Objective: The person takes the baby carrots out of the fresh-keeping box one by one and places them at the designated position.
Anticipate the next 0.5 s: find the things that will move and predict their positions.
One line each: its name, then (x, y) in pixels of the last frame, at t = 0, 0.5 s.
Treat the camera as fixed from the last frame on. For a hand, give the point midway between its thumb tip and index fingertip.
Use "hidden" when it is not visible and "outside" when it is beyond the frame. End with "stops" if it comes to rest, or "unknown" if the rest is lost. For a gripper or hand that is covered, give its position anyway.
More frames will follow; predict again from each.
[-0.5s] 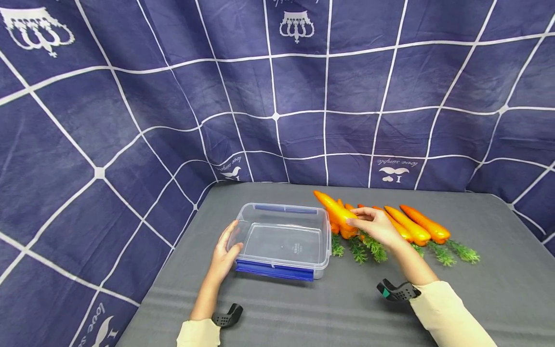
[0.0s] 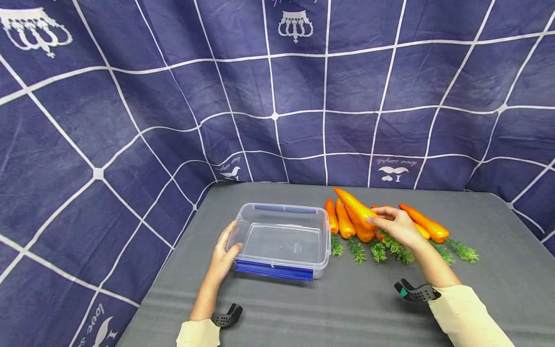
orange carrot with green leaves: (358, 210) (375, 211)
right hand: (369, 216) (388, 218)

